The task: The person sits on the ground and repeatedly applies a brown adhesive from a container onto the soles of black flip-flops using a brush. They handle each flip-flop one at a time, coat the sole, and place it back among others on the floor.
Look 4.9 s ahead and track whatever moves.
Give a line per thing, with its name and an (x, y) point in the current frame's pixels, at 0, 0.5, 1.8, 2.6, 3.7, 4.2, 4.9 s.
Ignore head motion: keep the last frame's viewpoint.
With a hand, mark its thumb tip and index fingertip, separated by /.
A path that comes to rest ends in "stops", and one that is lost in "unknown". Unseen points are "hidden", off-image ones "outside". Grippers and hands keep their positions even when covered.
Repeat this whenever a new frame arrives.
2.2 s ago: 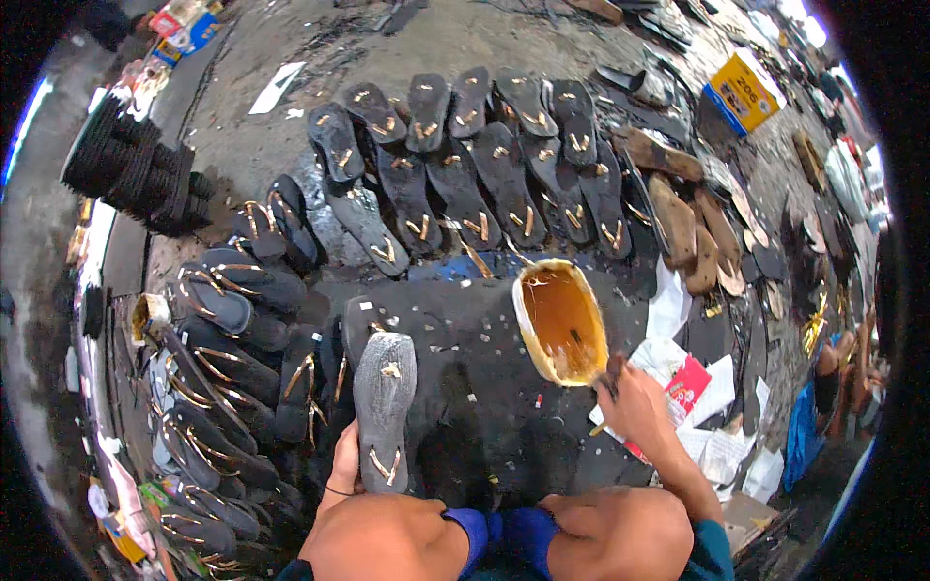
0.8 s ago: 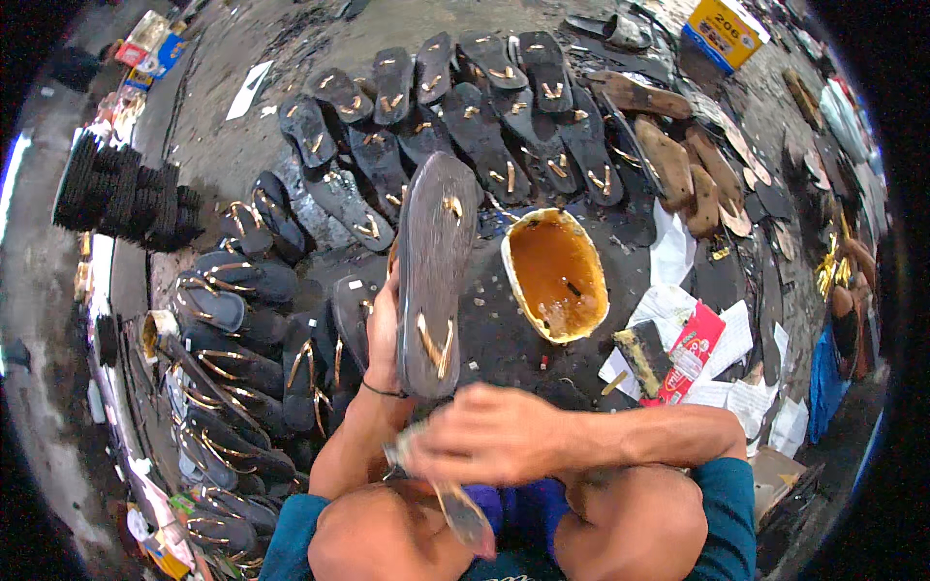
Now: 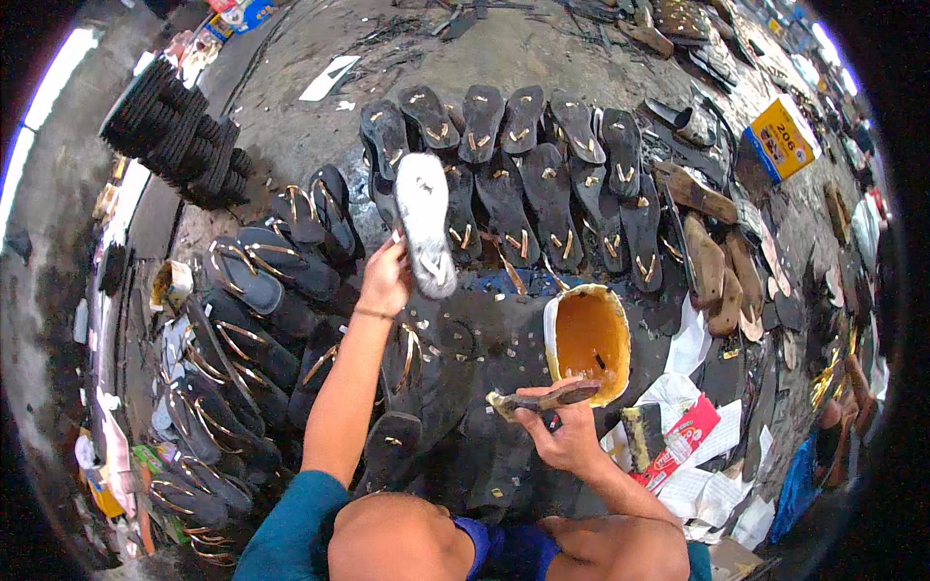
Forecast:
wooden-handled glue brush: (543, 399) (609, 360) (625, 396) (512, 417) (505, 422) (628, 414) (537, 393)
black flip-flop with gold straps: (424, 225) (440, 213) stops
black flip-flop with gold straps: (404, 363) (404, 363) (457, 380) (499, 371) (410, 368) (414, 406) (455, 313)
left hand: (398, 235)/(407, 226) (504, 312)/(506, 293) (482, 410)/(486, 372) (450, 333)/(488, 329) (365, 340)/(396, 326) (382, 401)/(411, 400) (414, 314)/(456, 312)
right hand: (523, 413)/(524, 395) (591, 363)/(592, 348) (607, 412)/(618, 405) (517, 394)/(514, 370) (499, 431)/(496, 412) (620, 423)/(628, 395) (514, 415)/(517, 371)

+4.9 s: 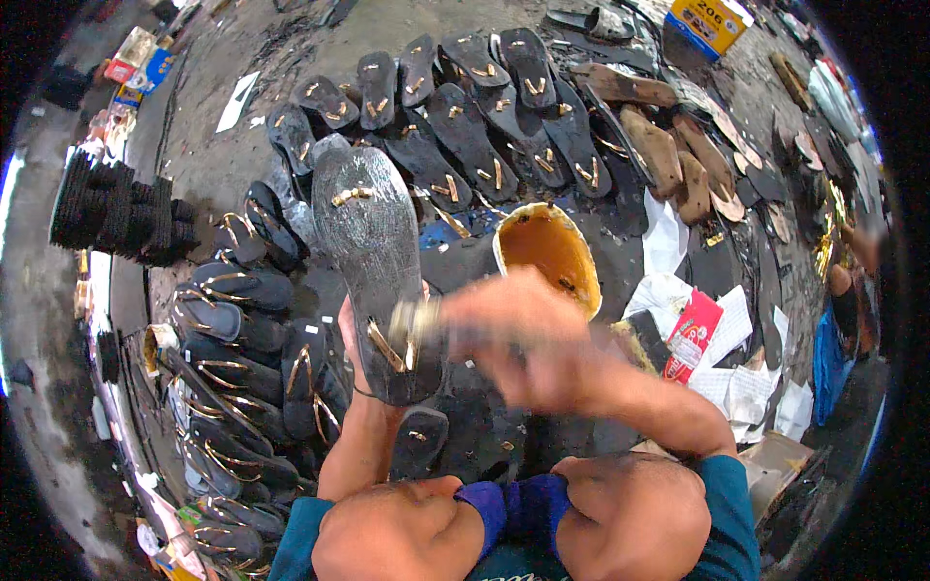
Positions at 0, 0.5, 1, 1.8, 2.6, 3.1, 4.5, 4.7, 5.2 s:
wooden-handled glue brush: (480, 331) (466, 279) (463, 304) (578, 286) (469, 279) (462, 354) (544, 200) (461, 384) (475, 289)
black flip-flop with gold straps: (375, 273) (457, 277) (391, 270) (389, 166) stops
black flip-flop with gold straps: (414, 313) (414, 313) (414, 313) (414, 313) (435, 331) (417, 341) (422, 331) (420, 327) (404, 332)
left hand: (352, 287)/(393, 273) (401, 273)/(431, 256) (359, 285)/(399, 267) (384, 217)/(376, 207) (390, 286)/(431, 276) (382, 306)/(432, 284) (384, 308)/(434, 272) (376, 309)/(426, 280) (346, 301)/(391, 264)
right hand: (466, 361)/(443, 313) (455, 366)/(419, 343) (459, 314)/(440, 292) (550, 302)/(553, 283) (459, 310)/(444, 278) (460, 356)/(446, 339) (498, 232)/(498, 208) (456, 363)/(443, 348) (461, 321)/(456, 299)

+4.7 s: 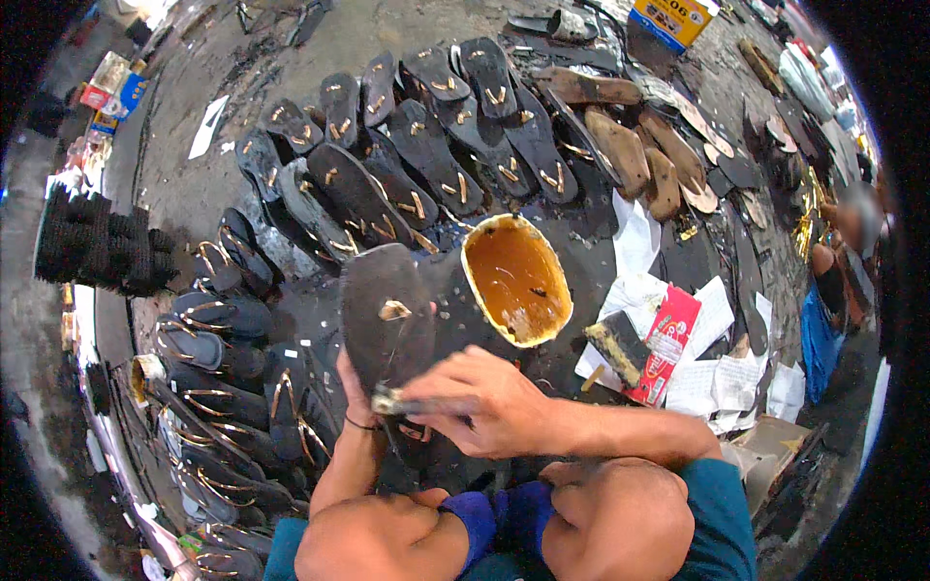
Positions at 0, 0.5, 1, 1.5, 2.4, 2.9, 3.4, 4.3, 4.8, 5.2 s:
wooden-handled glue brush: (429, 404) (437, 309) (571, 257) (432, 313) (423, 483) (508, 337) (561, 263) (494, 296) (465, 265) (470, 234)
black flip-flop with gold straps: (389, 349) (376, 354) (372, 410) (394, 296) (392, 294) (418, 162) (431, 154) stops
black flip-flop with gold straps: (286, 404) (286, 404) (286, 404) (286, 404) (286, 404) (286, 404) (286, 404) (402, 356) stops
left hand: (346, 334)/(394, 301) (318, 327)/(359, 288) (352, 422)/(386, 412) (355, 310)/(394, 299) (353, 298)/(384, 280) (400, 186)/(401, 174) (335, 382)/(314, 369) (374, 308)/(402, 290) (350, 324)/(401, 298) (352, 333)/(399, 304)
right hand: (423, 383)/(408, 370) (426, 342)/(419, 321) (536, 276)/(544, 268) (422, 336)/(413, 315) (422, 441)/(382, 431) (485, 363)/(477, 343) (544, 277)/(547, 262) (467, 321)/(462, 298) (441, 295)/(437, 272) (446, 256)/(447, 237)

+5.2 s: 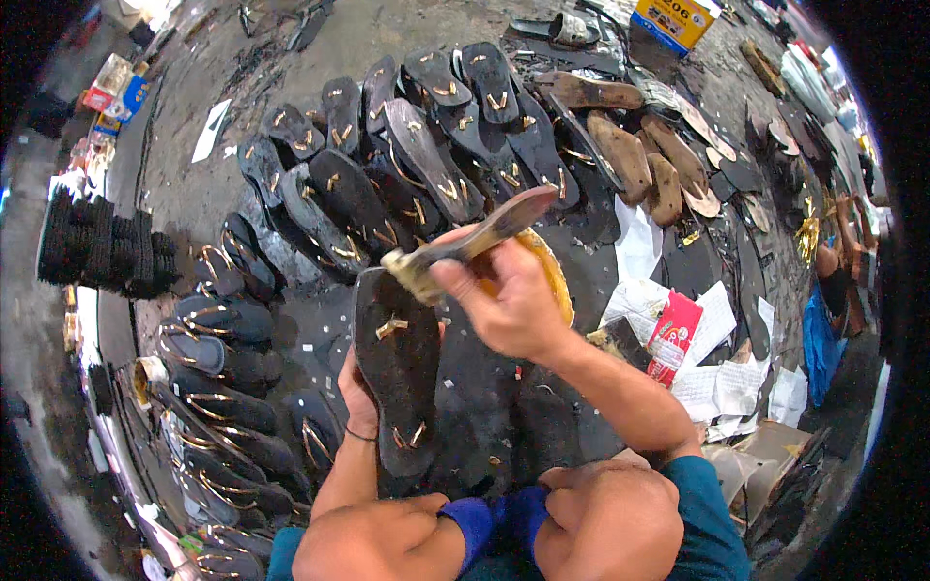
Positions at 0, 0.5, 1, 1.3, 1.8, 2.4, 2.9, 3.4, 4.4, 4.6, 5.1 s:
wooden-handled glue brush: (468, 244) (515, 287) (575, 352) (421, 310) (430, 484) (441, 437) (610, 326) (550, 280) (566, 242) (549, 247) (546, 252)
black flip-flop with gold straps: (398, 370) (356, 413) (361, 387) (383, 311) (342, 296) (366, 236) (496, 146) stops
pair of black flip-flops with gold straps: (232, 550) (232, 550) (232, 550) (232, 550) (232, 550) (232, 550) (232, 550) (232, 550) (232, 550) (232, 550) (252, 557)
left hand: (351, 342)/(399, 313) (307, 373)/(324, 353) (344, 387)/(370, 375) (358, 319)/(392, 300) (336, 311)/(362, 294) (346, 244)/(374, 220) (488, 178)/(485, 167) (403, 342)/(405, 328) (253, 521)/(213, 528) (277, 548)/(230, 545) (260, 543)/(241, 544)
right hand: (443, 267)/(445, 248) (485, 321)/(486, 303) (569, 368)/(570, 355) (403, 341)/(392, 318) (429, 465)/(386, 445) (456, 450)/(423, 432) (578, 338)/(583, 324) (533, 294)/(532, 281) (550, 253)/(563, 240) (535, 261)/(549, 249) (529, 263)/(536, 247)

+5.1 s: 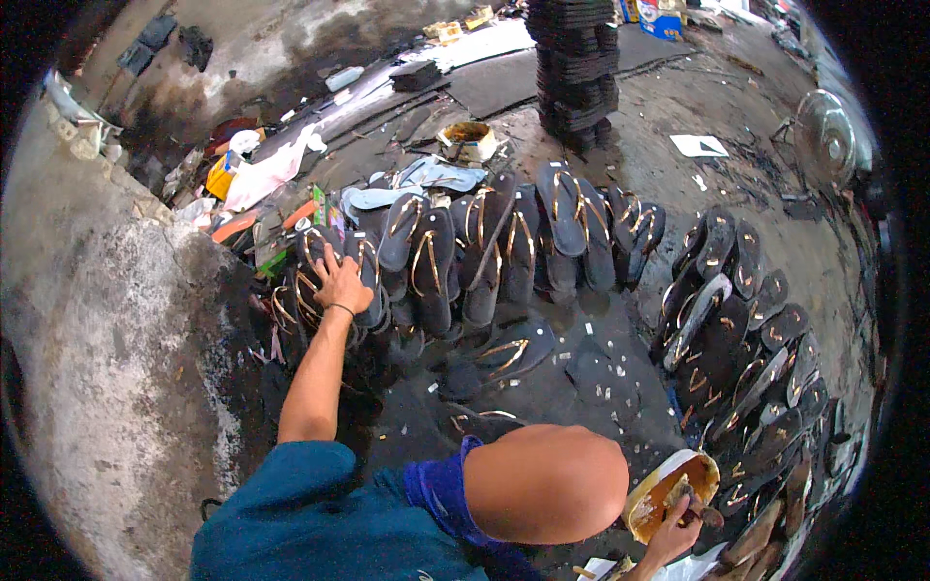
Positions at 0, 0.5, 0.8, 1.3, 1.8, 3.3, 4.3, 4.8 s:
wooden-handled glue brush: (695, 505) (692, 506) (698, 518) (682, 512) (649, 548) (752, 464) (665, 547) (606, 498)
black flip-flop with gold straps: (482, 426) (482, 426) (482, 426) (488, 434) (554, 460) (641, 442) (621, 382) (692, 377)
pair of black flip-flops with gold straps: (341, 280) (310, 262) (504, 282) (567, 355) stops
left hand: (360, 288)/(350, 265) (318, 270)/(312, 262) (497, 351)/(506, 345) (472, 436)/(472, 412) (527, 483)/(557, 466) (657, 401)/(668, 418) (603, 364)/(616, 386) (666, 359)/(672, 388)
right hand: (688, 497)/(695, 496) (686, 500)/(694, 499) (687, 510)/(692, 510) (676, 513)/(686, 512) (637, 547)/(643, 549) (727, 456)/(740, 449) (643, 548)/(653, 540) (619, 490)/(647, 461)

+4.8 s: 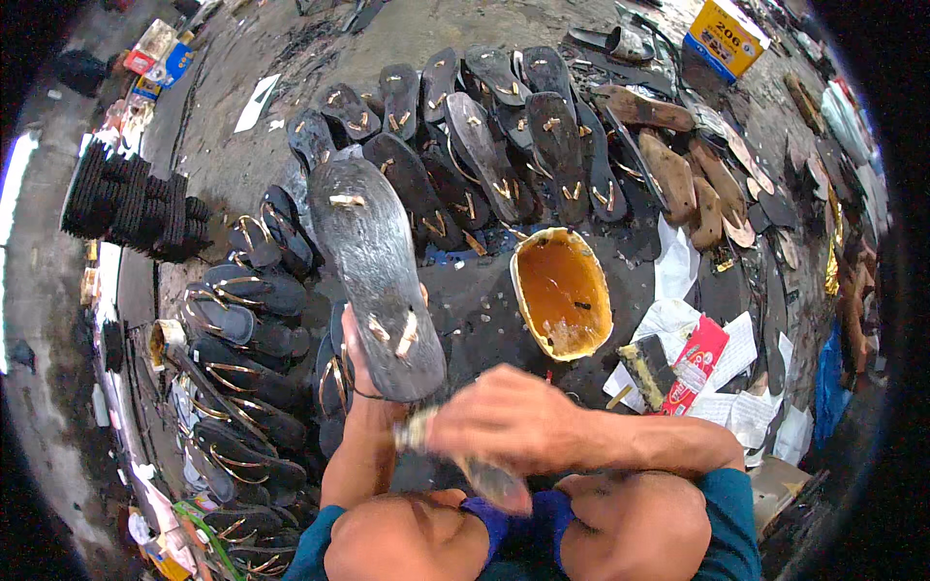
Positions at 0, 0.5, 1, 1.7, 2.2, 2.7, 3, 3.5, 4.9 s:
wooden-handled glue brush: (462, 459) (460, 293) (557, 329) (614, 331) (464, 395) (493, 254) (543, 218) (572, 273) (471, 368)
black flip-flop with gold straps: (375, 279) (456, 293) (310, 238) (316, 244) stops
black flip-flop with gold straps: (397, 374) (397, 374) (397, 374) (399, 369) (454, 368) (473, 381) (433, 372) (418, 400) (470, 303)
left hand: (357, 294)/(400, 289) (409, 297)/(448, 280) (303, 257)/(308, 243) (451, 376)/(426, 337) (416, 314)/(449, 301) (409, 332)/(447, 309) (381, 328)/(422, 305) (387, 403)/(417, 395) (430, 301)/(459, 286)
right hand: (473, 423)/(433, 400) (465, 343)/(422, 311) (528, 349)/(531, 329) (600, 352)/(620, 344) (475, 367)/(445, 348) (483, 297)/(483, 277) (505, 261)/(509, 236) (573, 279)/(576, 268) (475, 366)/(442, 341)

